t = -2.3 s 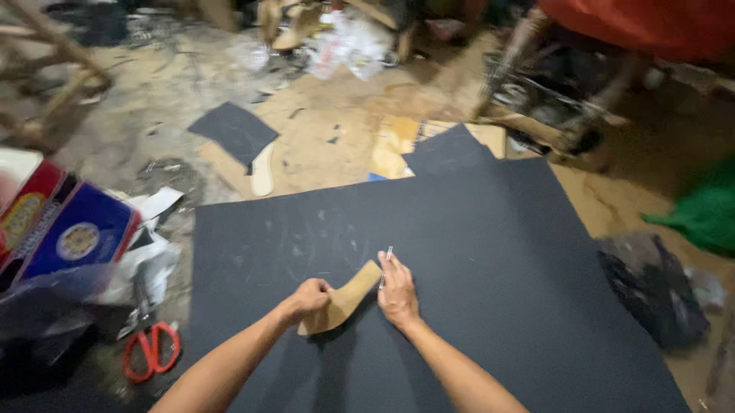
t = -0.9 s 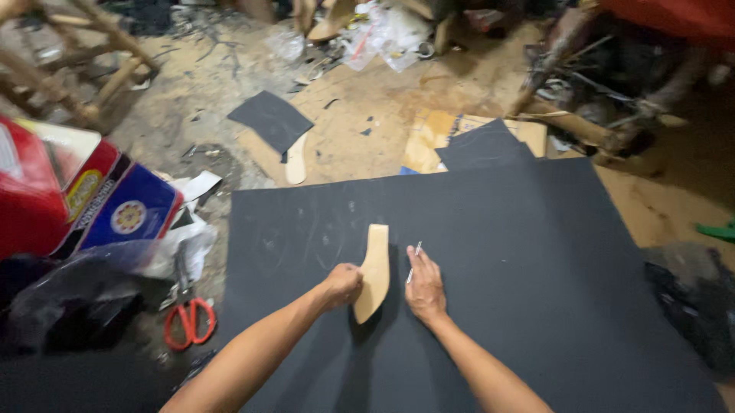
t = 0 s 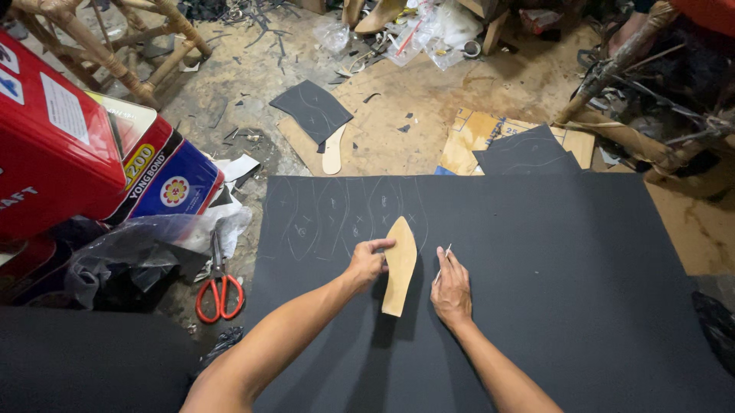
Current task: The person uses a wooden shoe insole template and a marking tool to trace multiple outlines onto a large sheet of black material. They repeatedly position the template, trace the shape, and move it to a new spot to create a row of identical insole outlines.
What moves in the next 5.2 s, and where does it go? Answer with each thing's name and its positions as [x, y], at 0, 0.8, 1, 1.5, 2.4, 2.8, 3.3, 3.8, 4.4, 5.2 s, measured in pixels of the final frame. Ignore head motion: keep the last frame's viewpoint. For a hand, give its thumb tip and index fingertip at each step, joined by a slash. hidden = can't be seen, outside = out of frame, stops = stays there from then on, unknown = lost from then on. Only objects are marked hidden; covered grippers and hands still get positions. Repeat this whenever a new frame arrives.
tan pointed insole template with a number marking: [399, 264] [369, 291] [341, 290] [299, 273] outside hidden hidden hidden hidden hidden
thin silver marking pen: [444, 258] [449, 263] [442, 258] [392, 258] outside outside hidden hidden hidden outside
left hand: [388, 257]/[395, 241] [366, 280]/[366, 270] [336, 281]/[339, 279] [300, 263]/[308, 262] outside unknown
right hand: [438, 275]/[441, 248] [443, 278]/[447, 248] [436, 272]/[435, 245] [387, 254]/[381, 243] outside outside unknown

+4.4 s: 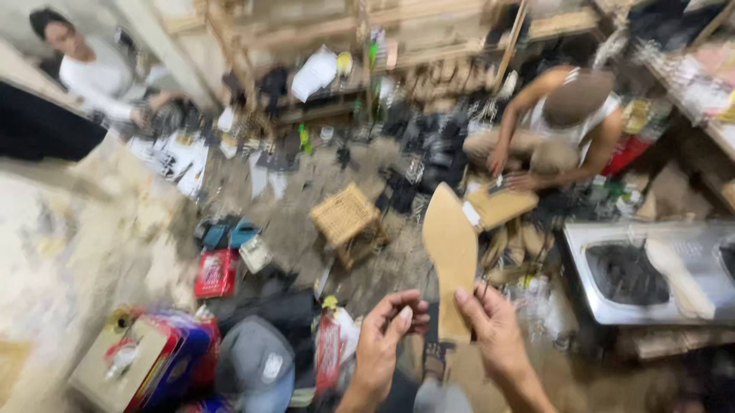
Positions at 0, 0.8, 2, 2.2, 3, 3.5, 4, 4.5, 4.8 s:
tan pointed insole template with a number marking: [451, 257] [415, 138] outside outside outside outside outside stops
thin silver marking pen: [482, 293] [442, 176] [373, 2] outside outside outside outside outside outside
left hand: [408, 311]/[416, 298] [410, 180]/[409, 175] outside outside outside outside outside outside outside
right hand: [461, 292]/[449, 287] [431, 183]/[426, 190] [364, 4]/[363, 10] outside outside outside outside outside outside

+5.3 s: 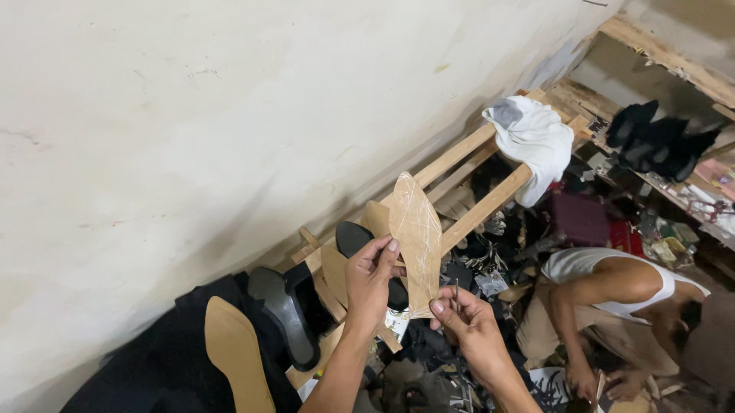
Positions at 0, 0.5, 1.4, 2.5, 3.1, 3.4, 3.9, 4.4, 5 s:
tan pointed insole template with white streaks: [416, 241] [454, 250] [459, 268] [426, 266] [384, 264] [419, 260] [440, 264] [421, 279] [434, 285]
thin silver marking pen: [456, 299] [482, 315] [487, 332] [463, 320] [433, 308] [460, 311] [477, 325] [459, 341] [463, 345]
stack of tan round-heeled insole templates: [238, 358] [238, 358] [238, 358] [238, 345] [294, 309] [361, 301] [392, 284] [399, 282] [422, 282]
left hand: [395, 245]/[402, 240] [446, 282]/[445, 277] [368, 291]/[333, 270] [270, 364]/[224, 343] [321, 316]/[292, 295] [363, 304]/[362, 278] [375, 284]/[406, 272] [389, 285]/[418, 271] [411, 286]/[443, 277]
right hand: [435, 303]/[430, 302] [459, 312]/[456, 310] [466, 329]/[462, 326] [446, 321]/[442, 317] [415, 317]/[410, 313] [440, 315]/[435, 311] [455, 332]/[451, 329] [438, 344]/[435, 352] [441, 348]/[443, 362]

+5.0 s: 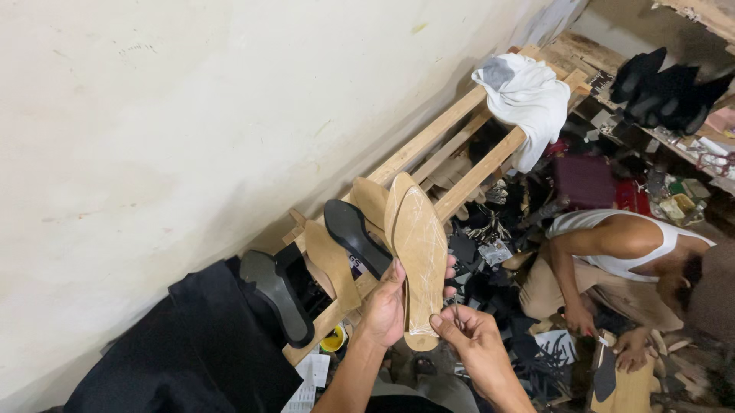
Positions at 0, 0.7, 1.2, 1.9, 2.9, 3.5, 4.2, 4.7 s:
tan pointed insole template with white streaks: [421, 257] [443, 239] [487, 232] [475, 232] [434, 242] [433, 242] [442, 236] [438, 234]
thin silver marking pen: [456, 314] [473, 299] [497, 289] [492, 295] [477, 301] [475, 298] [482, 300] [474, 298]
stack of tan round-heeled insole templates: [405, 255] [418, 258] [430, 262] [432, 265] [402, 249] [401, 249] [377, 260] [236, 322]
left hand: [398, 260]/[431, 248] [423, 268]/[428, 251] [419, 267]/[425, 244] [422, 265]/[434, 256] [419, 267]/[417, 244] [417, 269]/[416, 245] [373, 271]/[372, 254] [245, 339]/[193, 329]
right hand: [434, 319]/[437, 332] [452, 303]/[454, 303] [484, 291]/[481, 297] [473, 293]/[473, 298] [449, 306]/[448, 306] [447, 305]/[446, 304] [454, 301]/[453, 300] [446, 299]/[450, 295]

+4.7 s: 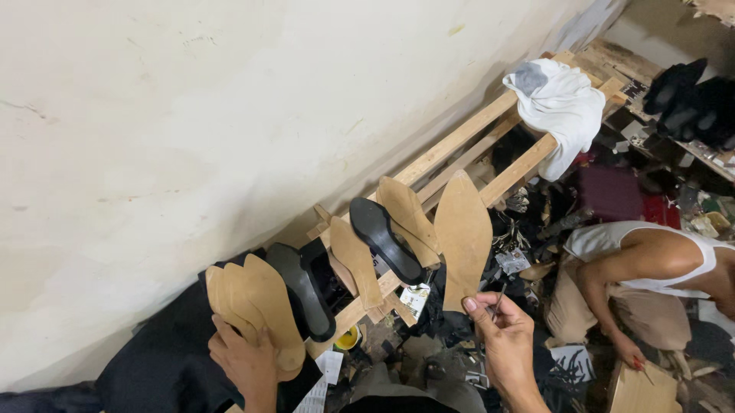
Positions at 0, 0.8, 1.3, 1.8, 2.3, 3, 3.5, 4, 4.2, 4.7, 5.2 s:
tan pointed insole template with white streaks: [463, 237] [407, 285] [412, 281] [578, 304] outside outside outside outside outside outside outside
thin silver marking pen: [497, 304] [450, 331] [457, 325] [575, 383] hidden hidden outside outside outside outside outside
left hand: [265, 329]/[217, 316] [405, 275]/[404, 265] [410, 271]/[411, 261] [545, 349]/[550, 345] outside outside outside outside outside outside outside
right hand: [469, 304]/[472, 299] [431, 340]/[431, 334] [438, 338]/[433, 330] [549, 373]/[549, 363] outside outside outside outside outside outside outside

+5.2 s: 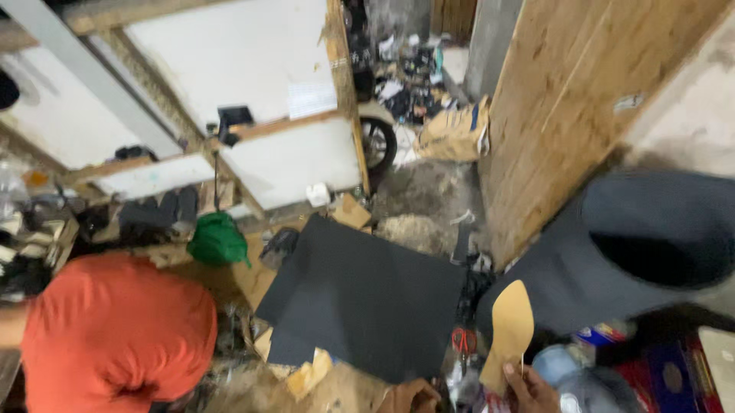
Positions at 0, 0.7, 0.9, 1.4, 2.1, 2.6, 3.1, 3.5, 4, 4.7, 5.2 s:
tan pointed insole template with white streaks: [509, 333] [416, 146] [384, 114] [340, 81] [337, 130] [316, 205] [328, 291] [343, 320] [344, 332] [347, 338] [347, 338]
thin silver marking pen: [521, 367] [440, 159] [425, 153] [390, 137] [345, 116] [325, 189] [327, 277] [340, 310] [331, 336] [332, 344] [332, 343]
left hand: [429, 400]/[430, 398] [407, 247]/[404, 248] [404, 173]/[407, 174] [358, 93]/[359, 92] [364, 122]/[359, 125] [347, 194]/[344, 196] [360, 275]/[358, 281] [366, 300]/[365, 310] [350, 308]/[353, 323] [355, 317]/[359, 330] [355, 317]/[359, 330]
right hand: [506, 361]/[500, 365] [435, 164]/[433, 170] [407, 124]/[408, 130] [364, 80]/[366, 86] [353, 119]/[359, 121] [334, 191]/[336, 189] [336, 280]/[334, 282] [350, 317]/[347, 316] [338, 334]/[331, 338] [344, 343]/[336, 344] [344, 342]/[336, 343]

